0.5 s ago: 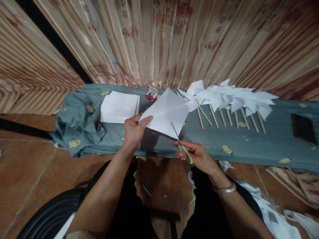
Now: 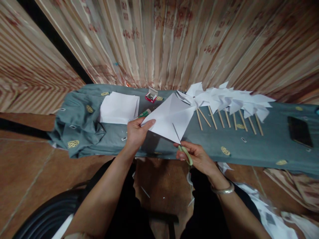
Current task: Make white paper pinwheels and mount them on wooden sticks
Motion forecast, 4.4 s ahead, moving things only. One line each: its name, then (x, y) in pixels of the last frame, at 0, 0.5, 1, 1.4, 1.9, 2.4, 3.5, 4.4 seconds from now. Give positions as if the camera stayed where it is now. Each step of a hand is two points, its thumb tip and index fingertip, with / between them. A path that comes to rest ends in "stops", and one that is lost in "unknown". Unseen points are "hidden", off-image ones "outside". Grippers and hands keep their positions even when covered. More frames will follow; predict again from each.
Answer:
creased white paper square: (169, 116) (170, 116) (171, 116) (172, 117) (172, 117) (171, 118) (184, 141) (168, 110)
green-handled scissors: (181, 145) (181, 145) (182, 145) (182, 146) (182, 146) (182, 146) (209, 143) (189, 127)
left hand: (156, 121)/(154, 120) (158, 122)/(156, 121) (159, 123)/(156, 121) (157, 123)/(156, 122) (158, 123)/(156, 124) (157, 124)/(156, 125) (173, 134)/(170, 130) (169, 123)/(163, 117)
right hand: (177, 154)/(173, 149) (176, 154)/(176, 153) (177, 153)/(175, 152) (178, 153)/(178, 154) (177, 154)/(176, 148) (174, 154)/(173, 147) (200, 144)/(202, 136) (179, 128)/(181, 124)

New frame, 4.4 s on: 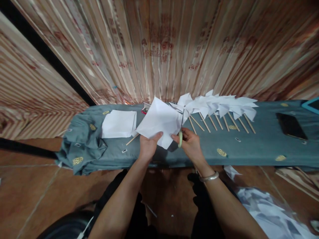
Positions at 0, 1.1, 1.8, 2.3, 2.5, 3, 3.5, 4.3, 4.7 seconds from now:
creased white paper square: (160, 121) (154, 118) (154, 119) (153, 119) (152, 119) (151, 119) (152, 119) (156, 122) (158, 122)
green-handled scissors: (181, 133) (166, 154) (166, 155) (165, 154) (166, 153) (165, 153) (165, 153) (167, 152) (167, 151)
left hand: (163, 132)/(157, 127) (157, 128)/(151, 122) (157, 129)/(152, 124) (156, 128)/(151, 123) (156, 127)/(150, 122) (156, 127)/(150, 123) (154, 129)/(153, 128) (158, 132)/(155, 129) (160, 133)/(157, 131)
right hand: (171, 135)/(175, 131) (160, 162)/(159, 159) (159, 162)/(159, 159) (159, 162)/(159, 159) (159, 162)/(159, 158) (158, 162)/(159, 158) (158, 162)/(160, 158) (159, 160)/(160, 156) (159, 158)/(161, 155)

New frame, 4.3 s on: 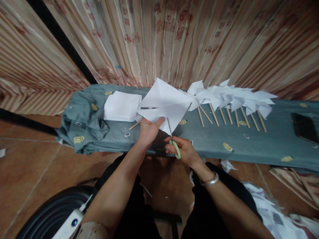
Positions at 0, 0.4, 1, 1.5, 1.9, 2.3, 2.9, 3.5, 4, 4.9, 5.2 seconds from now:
creased white paper square: (165, 106) (167, 107) (168, 109) (169, 110) (169, 111) (169, 111) (156, 105) (175, 128) (179, 112) (164, 105) (165, 107)
green-handled scissors: (172, 139) (173, 138) (174, 138) (175, 138) (175, 138) (175, 138) (180, 141) (202, 126) (201, 123) (177, 143) (177, 143)
left hand: (166, 117)/(162, 115) (167, 120)/(164, 117) (169, 122)/(166, 118) (169, 122)/(166, 119) (170, 123)/(166, 119) (169, 123)/(166, 119) (159, 117)/(154, 117) (168, 135)/(166, 134) (180, 126)/(175, 127) (168, 119)/(164, 112) (168, 120)/(165, 116)
right hand: (164, 147)/(164, 143) (165, 145)/(165, 143) (165, 143)/(166, 143) (166, 144)/(167, 145) (166, 143)/(168, 146) (166, 143)/(169, 146) (174, 146)/(172, 146) (189, 131)/(190, 128) (187, 124)/(191, 122) (170, 148)/(169, 149) (170, 147)/(168, 149)

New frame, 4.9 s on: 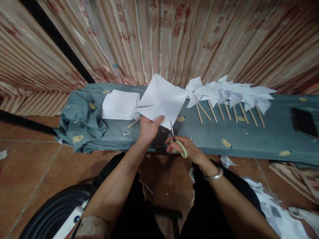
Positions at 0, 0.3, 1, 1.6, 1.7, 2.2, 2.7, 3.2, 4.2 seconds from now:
creased white paper square: (161, 102) (162, 104) (161, 103) (161, 102) (164, 104) (163, 105) (166, 107) stops
left hand: (165, 116)/(161, 110) (165, 117)/(162, 113) (164, 117)/(162, 112) (165, 118)/(162, 114) (167, 119)/(163, 116) (167, 120)/(163, 116) (168, 122)/(165, 120) (168, 122)/(164, 120) (171, 124)/(166, 123)

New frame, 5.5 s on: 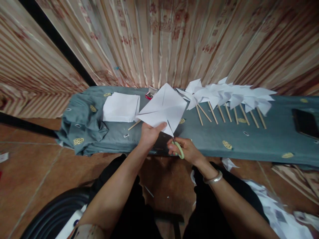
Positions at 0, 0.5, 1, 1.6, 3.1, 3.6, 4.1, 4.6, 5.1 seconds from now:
creased white paper square: (163, 110) (163, 113) (175, 126) (176, 117) (162, 105) (162, 104) (161, 104) (163, 106) (164, 107)
green-handled scissors: (175, 141) (206, 125) (203, 124) (200, 124) (172, 142) stops
left hand: (167, 123)/(163, 120) (163, 127)/(159, 121) (168, 126)/(168, 128) (179, 130)/(174, 126) (164, 119)/(162, 119) (164, 119)/(161, 118) (164, 118)/(161, 117) (165, 120)/(162, 119) (166, 121)/(163, 119)
right hand: (167, 146)/(168, 148) (195, 127)/(194, 127) (191, 127)/(194, 126) (188, 125)/(191, 125) (164, 145)/(164, 149) stops

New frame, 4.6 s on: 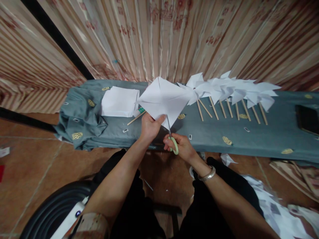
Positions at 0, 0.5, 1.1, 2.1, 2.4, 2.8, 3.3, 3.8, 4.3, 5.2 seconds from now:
creased white paper square: (163, 101) (164, 101) (165, 104) (168, 107) (168, 107) (169, 108) (168, 109) (159, 104) (159, 108) (164, 112)
green-handled scissors: (171, 135) (171, 135) (172, 134) (174, 133) (174, 132) (174, 131) (174, 131) (174, 134) (198, 125) (197, 122)
left hand: (165, 115)/(162, 114) (165, 116)/(162, 114) (166, 118)/(163, 117) (171, 122)/(165, 122) (170, 122)/(166, 121) (172, 123)/(166, 123) (171, 122)/(166, 122) (164, 114)/(159, 109) (162, 118)/(157, 115) (178, 136)/(178, 135)
right hand: (162, 141)/(163, 143) (162, 140)/(164, 143) (162, 139)/(165, 143) (164, 137)/(169, 144) (164, 137)/(169, 144) (164, 136)/(169, 143) (164, 136)/(169, 143) (166, 143)/(169, 143) (194, 131)/(200, 123) (197, 128)/(201, 118)

